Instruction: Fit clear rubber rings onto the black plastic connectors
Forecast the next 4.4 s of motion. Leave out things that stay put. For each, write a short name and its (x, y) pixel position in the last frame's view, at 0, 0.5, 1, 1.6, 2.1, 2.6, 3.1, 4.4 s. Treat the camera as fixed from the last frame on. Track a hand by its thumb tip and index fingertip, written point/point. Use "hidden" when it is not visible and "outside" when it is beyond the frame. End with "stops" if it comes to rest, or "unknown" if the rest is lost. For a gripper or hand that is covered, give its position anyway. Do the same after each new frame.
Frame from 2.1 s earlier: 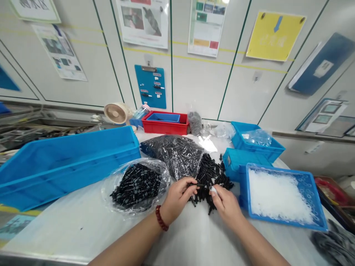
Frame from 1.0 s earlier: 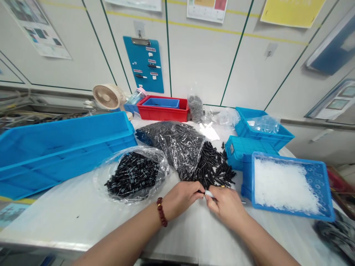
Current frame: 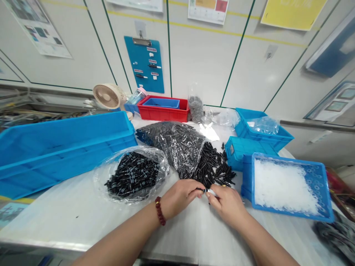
white ring applicator tool: (211, 192) (216, 183) (213, 184) (212, 188) (207, 196) (207, 194) (208, 194) (213, 185)
bunch of black plastic connectors: (201, 190) (196, 188) (199, 184) (194, 184) (196, 191) (196, 191) (196, 191) (189, 181)
left hand: (202, 191)/(206, 192) (190, 189)/(198, 187) (197, 186)/(202, 183) (197, 186)/(199, 186) (200, 195)/(200, 195) (202, 192)/(203, 194) (202, 194)/(203, 195) (194, 181)/(195, 181)
right hand: (208, 193)/(213, 200) (214, 185)/(214, 192) (214, 186)/(214, 194) (213, 191)/(214, 198) (208, 197)/(209, 201) (209, 196)/(209, 202) (207, 196)/(211, 202) (214, 187)/(214, 194)

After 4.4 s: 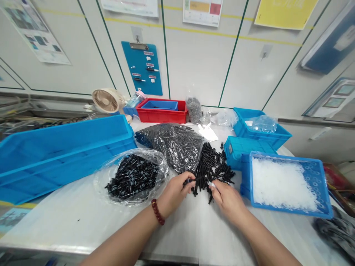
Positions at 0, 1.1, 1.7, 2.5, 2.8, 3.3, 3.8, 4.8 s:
white ring applicator tool: (212, 185) (208, 196) (206, 193) (214, 187) (211, 184) (210, 188) (207, 192) (206, 193)
bunch of black plastic connectors: (188, 182) (195, 194) (194, 191) (184, 178) (191, 185) (184, 181) (190, 187) (191, 189)
left hand: (193, 182)/(194, 182) (197, 197)/(202, 194) (198, 193)/(202, 192) (196, 183)/(195, 178) (189, 188)/(193, 192) (191, 182)/(194, 184) (195, 187)/(196, 188) (197, 191)/(202, 191)
right hand: (213, 186)/(213, 194) (207, 197)/(209, 202) (209, 196)/(208, 201) (213, 188)/(214, 195) (211, 187)/(208, 185) (212, 190)/(209, 194) (211, 194)/(207, 197) (209, 196)/(207, 201)

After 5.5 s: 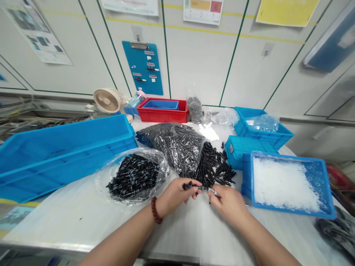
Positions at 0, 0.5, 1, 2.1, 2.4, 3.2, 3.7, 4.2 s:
white ring applicator tool: (212, 191) (212, 185) (211, 186) (207, 196) (205, 194) (209, 196) (211, 186) (212, 186)
bunch of black plastic connectors: (190, 185) (195, 188) (190, 182) (193, 192) (192, 190) (193, 193) (184, 178) (194, 192)
left hand: (198, 188)/(201, 185) (199, 191)/(194, 191) (193, 183)/(197, 182) (199, 195)/(201, 193) (197, 191)/(201, 192) (199, 194)/(203, 195) (196, 179)/(189, 185) (199, 195)/(199, 190)
right hand: (211, 192)/(214, 198) (213, 188)/(209, 184) (214, 188)/(214, 195) (206, 197)/(210, 202) (209, 197)/(205, 198) (206, 197)/(213, 202) (218, 191)/(211, 180) (214, 190)/(210, 188)

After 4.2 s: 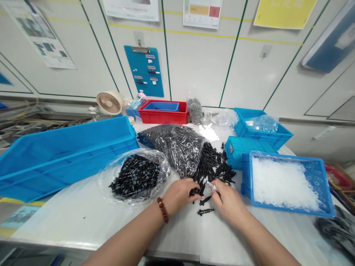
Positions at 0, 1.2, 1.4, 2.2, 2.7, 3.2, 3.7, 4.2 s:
white ring applicator tool: (212, 185) (207, 193) (209, 196) (209, 193) (210, 195) (213, 181) (212, 181) (211, 185)
bunch of black plastic connectors: (195, 191) (192, 188) (194, 193) (190, 189) (192, 192) (172, 175) (136, 158) hidden
left hand: (200, 194)/(199, 190) (197, 191)/(199, 191) (200, 194)/(202, 194) (197, 191)/(200, 191) (199, 194)/(202, 195) (182, 175)/(182, 175) (143, 158)/(141, 154) (211, 183)/(209, 190)
right hand: (214, 190)/(210, 188) (210, 196)/(209, 200) (208, 197)/(212, 203) (210, 195)/(212, 202) (207, 196)/(214, 202) (213, 186)/(214, 189) (212, 186)/(211, 184) (211, 184)/(209, 184)

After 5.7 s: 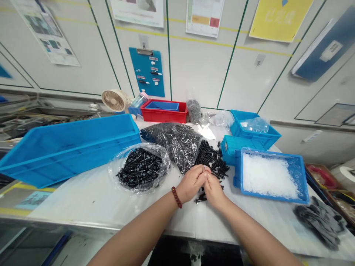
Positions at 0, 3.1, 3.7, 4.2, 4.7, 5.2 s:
white ring applicator tool: hidden (214, 169) (214, 173) (210, 177) stops
bunch of black plastic connectors: hidden (198, 168) (198, 168) (202, 173) stops
left hand: (205, 173)/(210, 175) (206, 167)/(202, 167) (198, 168)/(201, 167) (201, 173)/(204, 174) (202, 176)/(206, 176) (202, 175)/(206, 177)
right hand: (202, 174)/(197, 180) (213, 171)/(208, 171) (213, 172)/(215, 180) (210, 178)/(211, 182) stops

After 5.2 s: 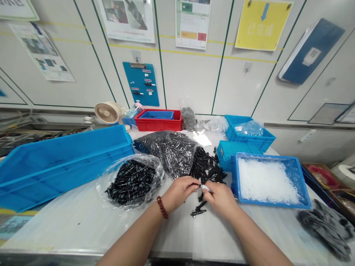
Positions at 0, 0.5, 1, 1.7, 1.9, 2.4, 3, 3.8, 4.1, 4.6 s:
white ring applicator tool: (205, 188) (207, 188) (208, 181) (208, 185) (206, 188) (204, 190) (204, 189) (210, 183) (210, 180) (208, 181)
bunch of black plastic connectors: (196, 185) (196, 185) (202, 195) (192, 180) (194, 184) (194, 187) (194, 186) (188, 178) (197, 204) (188, 181)
black plastic connector: hidden hidden hidden (202, 206) (202, 206) (202, 206) (202, 206) (202, 206) (202, 205) (194, 180)
left hand: (197, 185)/(202, 186) (197, 186)/(201, 187) (203, 198)/(201, 195) (194, 181)/(196, 181) (196, 185)/(198, 186) (197, 189)/(201, 191) (194, 188)/(200, 189) (197, 182)/(195, 178) (202, 208)/(199, 207) (194, 180)/(196, 181)
right hand: (205, 189)/(207, 194) (204, 188)/(209, 194) (208, 183)/(208, 186) (208, 186)/(209, 191) (207, 188)/(208, 193) (203, 192)/(207, 197) (205, 191)/(206, 196) (210, 184)/(210, 188) (210, 184)/(209, 183) (209, 184)/(210, 189)

